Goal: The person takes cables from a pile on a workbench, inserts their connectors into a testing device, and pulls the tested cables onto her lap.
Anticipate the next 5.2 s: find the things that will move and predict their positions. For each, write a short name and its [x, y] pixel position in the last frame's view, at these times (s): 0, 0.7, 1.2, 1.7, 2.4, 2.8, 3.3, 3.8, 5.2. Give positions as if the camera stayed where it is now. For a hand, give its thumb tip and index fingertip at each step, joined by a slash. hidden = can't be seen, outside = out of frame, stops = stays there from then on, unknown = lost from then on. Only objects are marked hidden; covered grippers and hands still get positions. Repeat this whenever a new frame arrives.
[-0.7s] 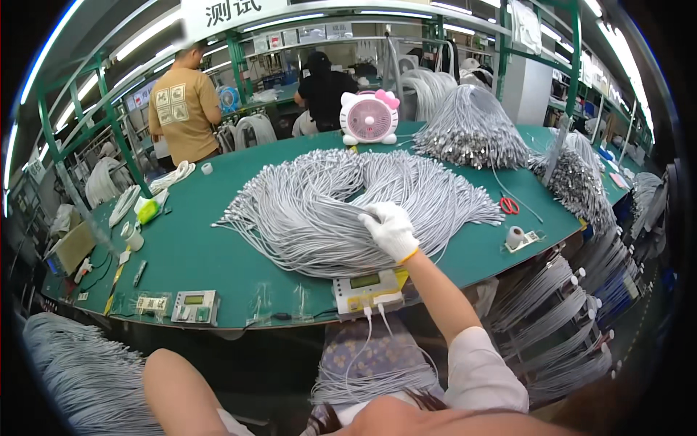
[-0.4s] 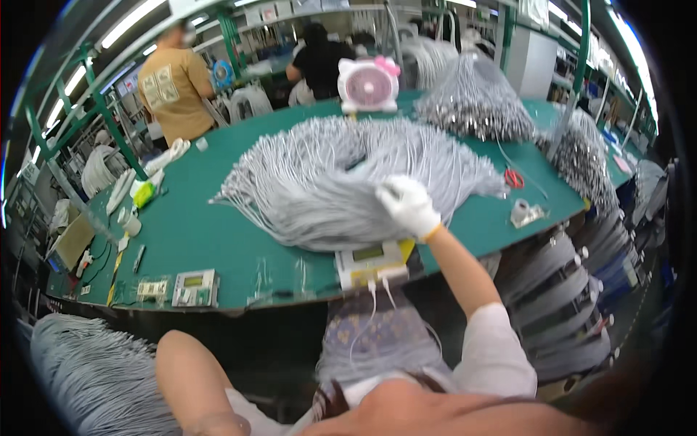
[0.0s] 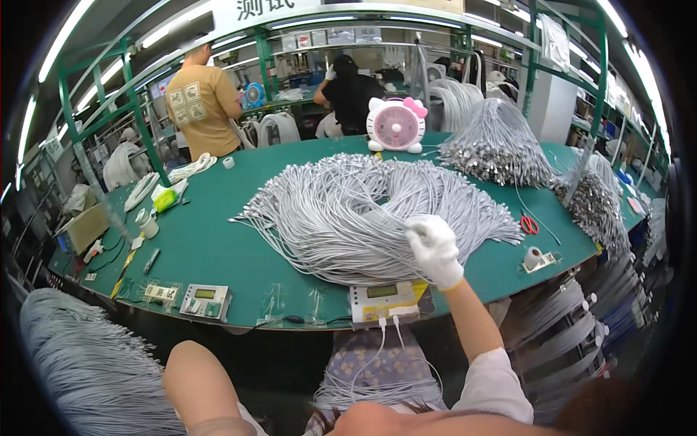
bunch of grey cables: hidden [456, 232] [407, 221] [407, 353] [389, 360] [391, 368] [392, 360] [404, 364] [411, 388]
left hand: outside/[392, 435] outside/[401, 435] [368, 324]/[375, 306] [375, 303]/[393, 314] [191, 307]/[201, 301] [336, 289]/[343, 277] [348, 295]/[363, 297] [384, 302]/[400, 317] [343, 244]/[353, 237]
right hand: [405, 239]/[406, 234] [463, 239]/[476, 210] [414, 241]/[414, 235] [452, 313]/[445, 314] [547, 306]/[544, 299] [405, 231]/[407, 226] [452, 324]/[444, 324] [447, 321]/[431, 321] [470, 293]/[458, 293]

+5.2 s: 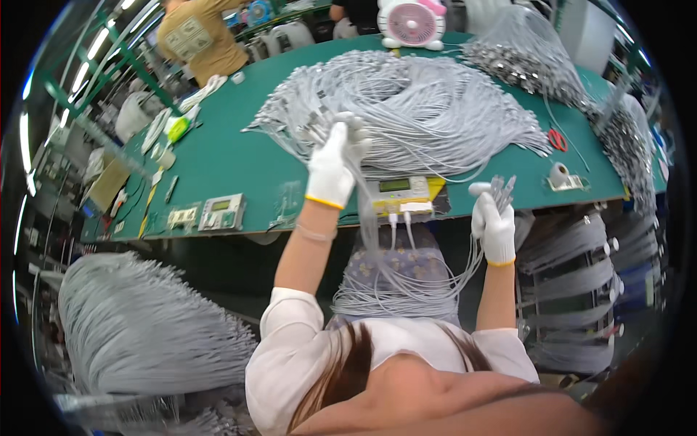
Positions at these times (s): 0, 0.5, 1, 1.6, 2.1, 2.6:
bunch of grey cables: [419, 296] [387, 290] [388, 310] [391, 299] [394, 274] [392, 274]
single grey cable with white plugs: [387, 267] [387, 267] [387, 267] [416, 250] hidden hidden
left hand: [348, 134]/[358, 127] [223, 227]/[232, 212] [245, 265]/[251, 261] [360, 261]/[363, 255] [385, 238]/[391, 245] [386, 231]/[390, 238]
right hand: [488, 198]/[476, 195] [578, 238]/[577, 239] [560, 299]/[560, 294] [432, 212]/[425, 226] [404, 224]/[398, 242] [404, 220]/[399, 243]

